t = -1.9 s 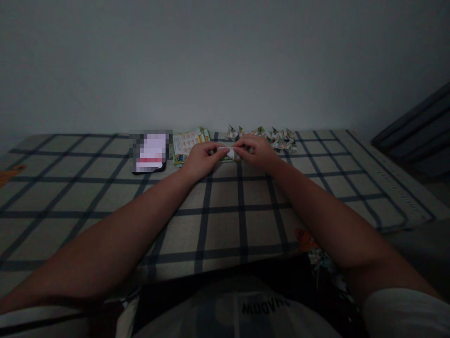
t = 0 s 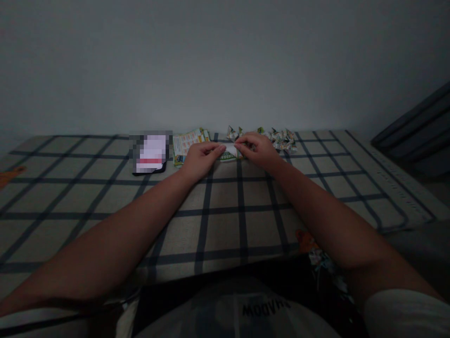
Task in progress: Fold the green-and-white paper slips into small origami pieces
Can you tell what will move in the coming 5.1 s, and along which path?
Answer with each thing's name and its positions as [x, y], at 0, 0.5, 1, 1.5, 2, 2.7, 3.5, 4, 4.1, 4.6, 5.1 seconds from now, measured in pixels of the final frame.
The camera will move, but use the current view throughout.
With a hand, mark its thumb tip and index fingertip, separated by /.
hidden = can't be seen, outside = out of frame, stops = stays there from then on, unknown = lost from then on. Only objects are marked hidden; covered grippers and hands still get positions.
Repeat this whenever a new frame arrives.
left hand: [226, 148]/[227, 152] [227, 152]/[225, 157] [229, 154]/[224, 158] [230, 155]/[228, 157] [232, 158]/[228, 161] [230, 155]/[228, 156] [229, 149]/[221, 159] [225, 146]/[222, 143] [228, 151]/[226, 147] [230, 151]/[225, 151] [231, 154]/[228, 153]
right hand: [235, 146]/[234, 148] [233, 151]/[234, 153] [233, 155]/[234, 157] [234, 152]/[236, 154] [233, 151]/[235, 154] [234, 151]/[240, 155] [235, 147]/[243, 154] [235, 148]/[245, 154] [234, 150]/[244, 155] [234, 146]/[233, 146] [233, 147]/[231, 129]

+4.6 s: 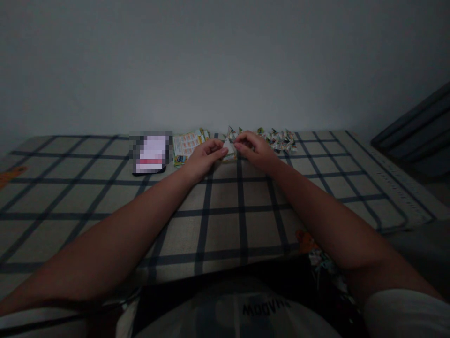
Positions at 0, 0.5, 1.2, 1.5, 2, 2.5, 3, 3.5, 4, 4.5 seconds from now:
right hand: [234, 146]/[234, 146] [234, 148]/[231, 129] [232, 150]/[234, 145] [232, 151]/[229, 149] [232, 153]/[229, 151] [231, 156]/[228, 155] [230, 156]/[231, 149] [233, 150]/[229, 146] [232, 153]/[230, 146] [231, 155]/[229, 146]

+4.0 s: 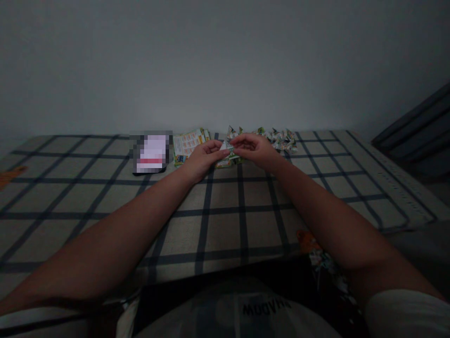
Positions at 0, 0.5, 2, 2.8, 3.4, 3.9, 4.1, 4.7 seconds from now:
right hand: [232, 153]/[230, 146] [232, 155]/[230, 146] [231, 154]/[232, 157] [232, 153]/[236, 157] [232, 154]/[235, 157] [232, 152]/[238, 156] [231, 149]/[237, 154] [233, 149]/[232, 153]

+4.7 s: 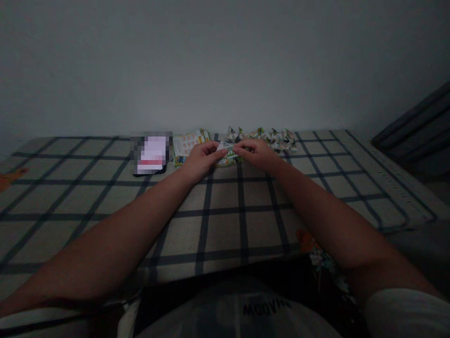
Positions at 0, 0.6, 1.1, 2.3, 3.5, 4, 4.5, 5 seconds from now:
left hand: [228, 151]/[225, 154] [227, 148]/[220, 158] [230, 152]/[220, 156] [232, 156]/[228, 156] [230, 152]/[228, 149] [234, 161]/[231, 162] [231, 156]/[230, 149] [226, 147]/[229, 149]
right hand: [233, 150]/[232, 154] [231, 152]/[236, 159] [233, 147]/[240, 156] [232, 152]/[227, 140] [234, 150]/[227, 142] [229, 156]/[230, 150] [230, 158]/[226, 153] [231, 154]/[226, 152]

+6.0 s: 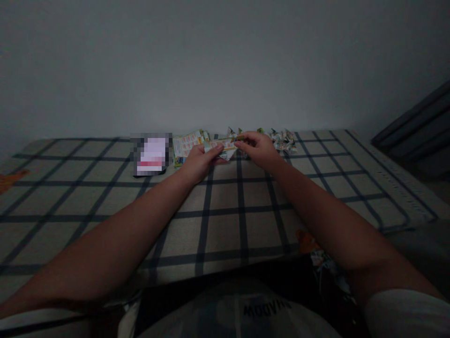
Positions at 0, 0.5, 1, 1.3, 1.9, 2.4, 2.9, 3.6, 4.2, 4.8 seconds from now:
left hand: [225, 145]/[226, 146] [227, 147]/[212, 125] [225, 150]/[221, 140] [226, 152]/[222, 139] [225, 149]/[221, 140] [226, 150]/[222, 144] stops
right hand: [234, 144]/[233, 143] [235, 144]/[231, 137] [236, 146]/[229, 137] [235, 148]/[230, 134] [236, 149]/[231, 143] [235, 149]/[232, 147] [236, 148]/[240, 153] [235, 151]/[230, 147] [233, 152]/[236, 157] [233, 152]/[239, 156]

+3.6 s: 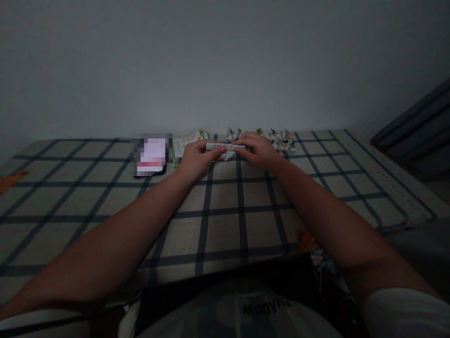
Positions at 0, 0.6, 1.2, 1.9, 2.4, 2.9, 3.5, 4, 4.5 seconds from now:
left hand: [227, 149]/[224, 148] [226, 149]/[221, 149] [222, 142]/[221, 147] [222, 142]/[219, 146] [228, 152]/[223, 155] [228, 155]/[226, 157] [228, 158]/[224, 161] [230, 155]/[229, 154] [224, 146]/[224, 150]
right hand: [234, 151]/[230, 148] [232, 153]/[236, 157] [233, 152]/[239, 156] [232, 151]/[241, 156] [236, 146]/[232, 143] [233, 149]/[233, 150] [232, 153]/[235, 154] [229, 157]/[231, 158] [228, 155]/[231, 156]

